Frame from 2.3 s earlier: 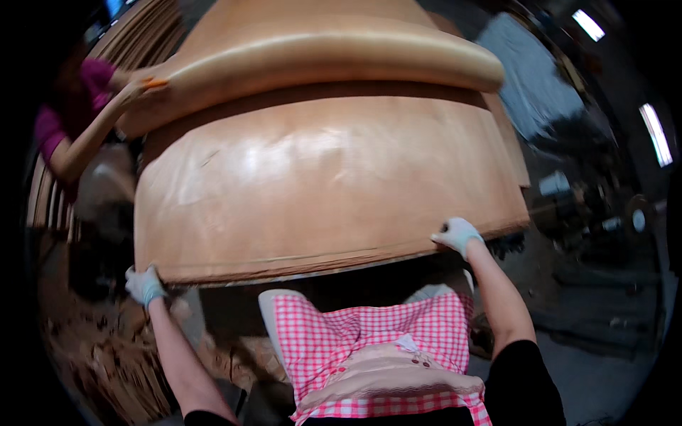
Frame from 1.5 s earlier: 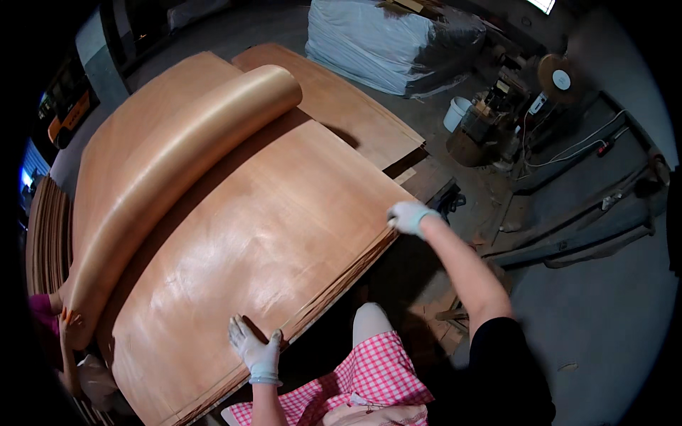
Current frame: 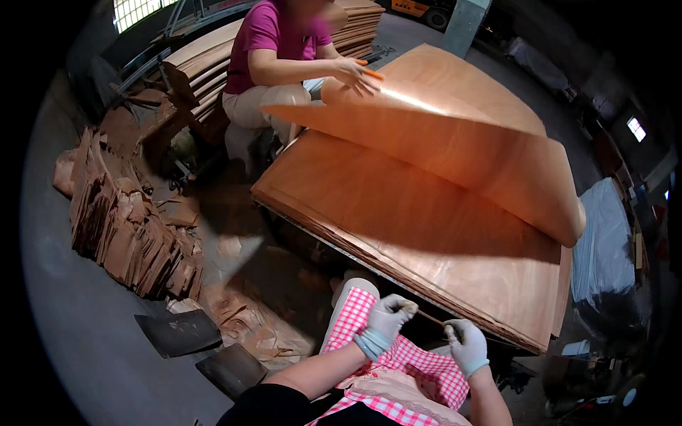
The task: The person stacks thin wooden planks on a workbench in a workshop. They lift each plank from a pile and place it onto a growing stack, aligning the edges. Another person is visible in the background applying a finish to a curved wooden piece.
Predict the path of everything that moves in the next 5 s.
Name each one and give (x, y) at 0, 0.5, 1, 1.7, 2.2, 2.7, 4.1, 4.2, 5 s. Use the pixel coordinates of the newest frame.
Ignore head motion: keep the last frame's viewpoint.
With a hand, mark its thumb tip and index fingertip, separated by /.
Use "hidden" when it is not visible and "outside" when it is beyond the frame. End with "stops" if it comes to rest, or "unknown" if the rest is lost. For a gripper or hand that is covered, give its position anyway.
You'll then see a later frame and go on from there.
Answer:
thin brown tape strip: (429, 317) (390, 291) (375, 254) (417, 284) (469, 312) (471, 319) hidden hidden hidden
thin brown tape strip: hidden hidden hidden hidden hidden hidden (378, 254) (378, 254) (443, 308)
left hand: (411, 310)/(411, 307) (301, 235)/(299, 237) (269, 187)/(264, 191) (304, 192)/(286, 172) (446, 303)/(448, 264) (438, 301)/(443, 265) (272, 184)/(268, 188) (265, 185)/(260, 188) (446, 300)/(446, 262)
right hand: (448, 328)/(447, 325) (479, 338)/(478, 338) (485, 316)/(486, 319) (475, 321)/(481, 327) (504, 332)/(502, 331) (535, 354)/(536, 357) (496, 320)/(499, 322) (489, 315)/(494, 319) (464, 312)/(468, 315)

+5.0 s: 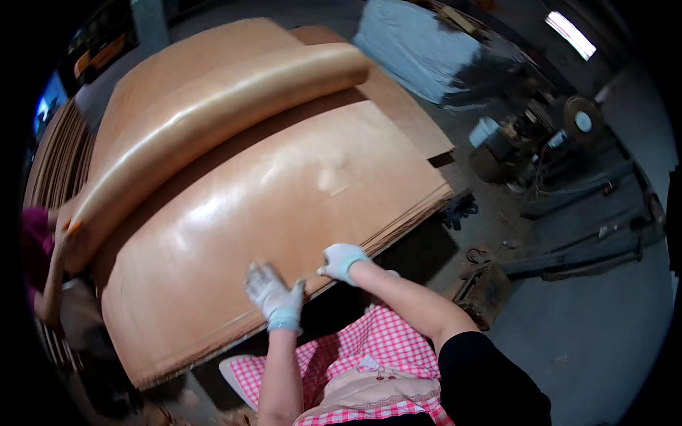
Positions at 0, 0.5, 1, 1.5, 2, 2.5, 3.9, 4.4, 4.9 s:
thin brown tape strip: (304, 290) (337, 262) (303, 283) hidden hidden hidden hidden hidden hidden
thin brown tape strip: hidden hidden (446, 196) (380, 291) (258, 340) (213, 339) (330, 265) (340, 261) hidden
left hand: (297, 283)/(255, 263) (277, 299)/(239, 273) (304, 292)/(288, 284) (321, 332)/(316, 327) (200, 361)/(197, 365) (139, 368)/(143, 373) (292, 290)/(253, 265) (285, 298)/(250, 269) (351, 312)/(345, 301)
right hand: (322, 272)/(332, 262) (439, 195)/(439, 192) (409, 224)/(411, 221) (311, 341)/(307, 331) (344, 293)/(344, 293) (347, 261)/(353, 254) (382, 233)/(381, 231) (446, 196)/(450, 193) (347, 308)/(346, 303)

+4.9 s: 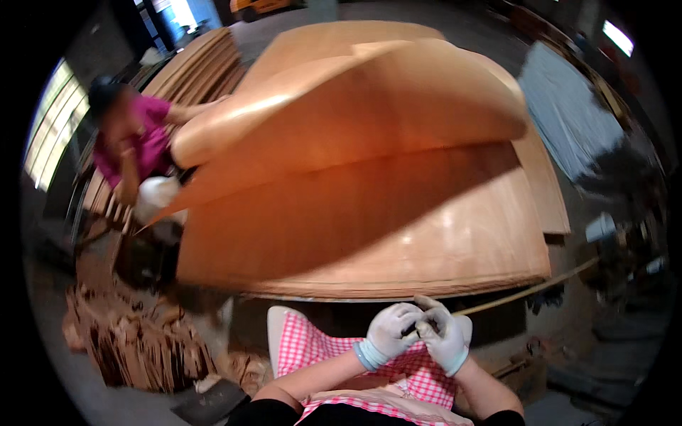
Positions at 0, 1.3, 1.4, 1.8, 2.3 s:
thin brown tape strip: (496, 304) (326, 283) (343, 283) (413, 280) (414, 285)
left hand: (420, 329)/(420, 317) (197, 263)/(182, 259) (234, 258)/(216, 247) (368, 282)/(345, 246) (354, 287)/(336, 249)
right hand: (419, 324)/(420, 319) (433, 283)/(446, 285) (429, 283)/(442, 285) (461, 279)/(461, 276) (540, 271)/(543, 269)

